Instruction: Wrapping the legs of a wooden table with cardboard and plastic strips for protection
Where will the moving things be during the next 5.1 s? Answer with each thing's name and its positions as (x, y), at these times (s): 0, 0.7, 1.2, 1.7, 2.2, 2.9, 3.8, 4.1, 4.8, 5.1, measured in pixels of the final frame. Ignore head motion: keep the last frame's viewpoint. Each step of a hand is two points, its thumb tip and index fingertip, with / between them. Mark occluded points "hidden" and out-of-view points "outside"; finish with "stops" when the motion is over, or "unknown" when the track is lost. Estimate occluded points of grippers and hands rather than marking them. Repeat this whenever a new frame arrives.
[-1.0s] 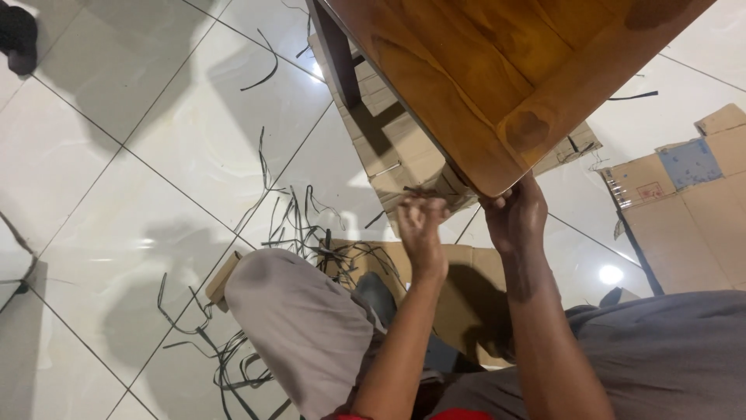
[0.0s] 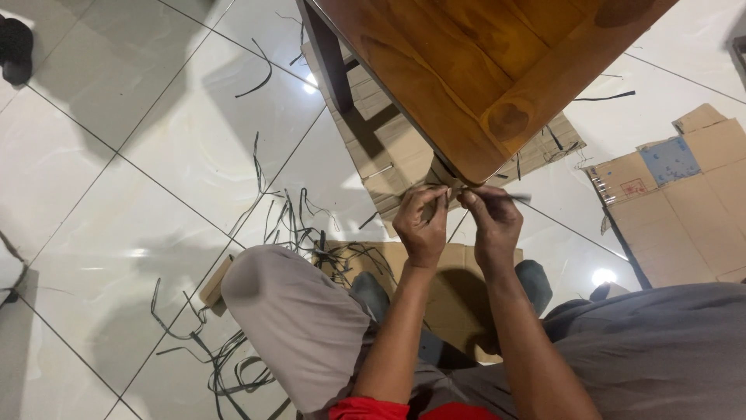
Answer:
black plastic strip: (464, 190) (446, 195) (452, 191) (451, 190) (449, 191) (446, 189) (443, 191) (440, 191) (449, 191) (453, 190)
left hand: (445, 187)/(446, 188) (438, 193)/(450, 196) (443, 191)/(446, 194) (439, 191)/(445, 192) (441, 191)/(443, 193) (440, 192)/(443, 192) (438, 195)/(438, 196) (431, 190)/(432, 193) (436, 184)/(435, 186) (439, 190)/(435, 191)
right hand: (465, 196)/(472, 190) (450, 204)/(447, 204) (455, 194)/(459, 197) (456, 198)/(455, 198) (456, 197)/(458, 196) (451, 199)/(447, 195) (449, 201)/(446, 198) (453, 198)/(454, 198) (466, 202)/(461, 203) (464, 209)/(451, 206)

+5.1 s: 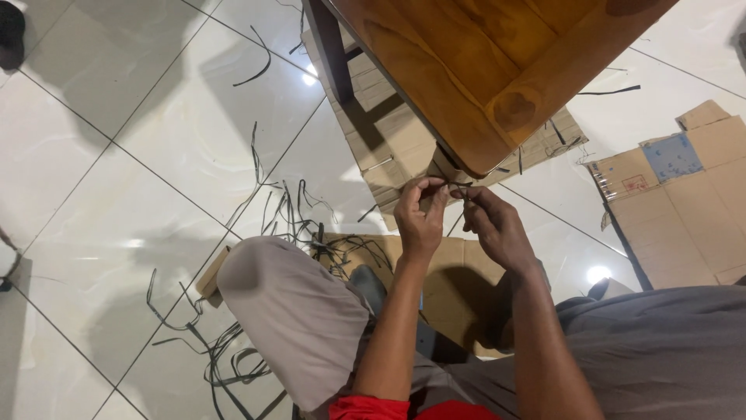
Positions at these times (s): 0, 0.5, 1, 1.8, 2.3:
left hand: (445, 184)/(441, 185) (443, 182)/(437, 186) (438, 186)/(433, 189) (471, 190)/(434, 167) (415, 202)/(398, 189)
right hand: (469, 204)/(457, 201) (477, 201)/(467, 196) (508, 191)/(504, 181) (455, 203)/(454, 209) (413, 209)/(403, 214)

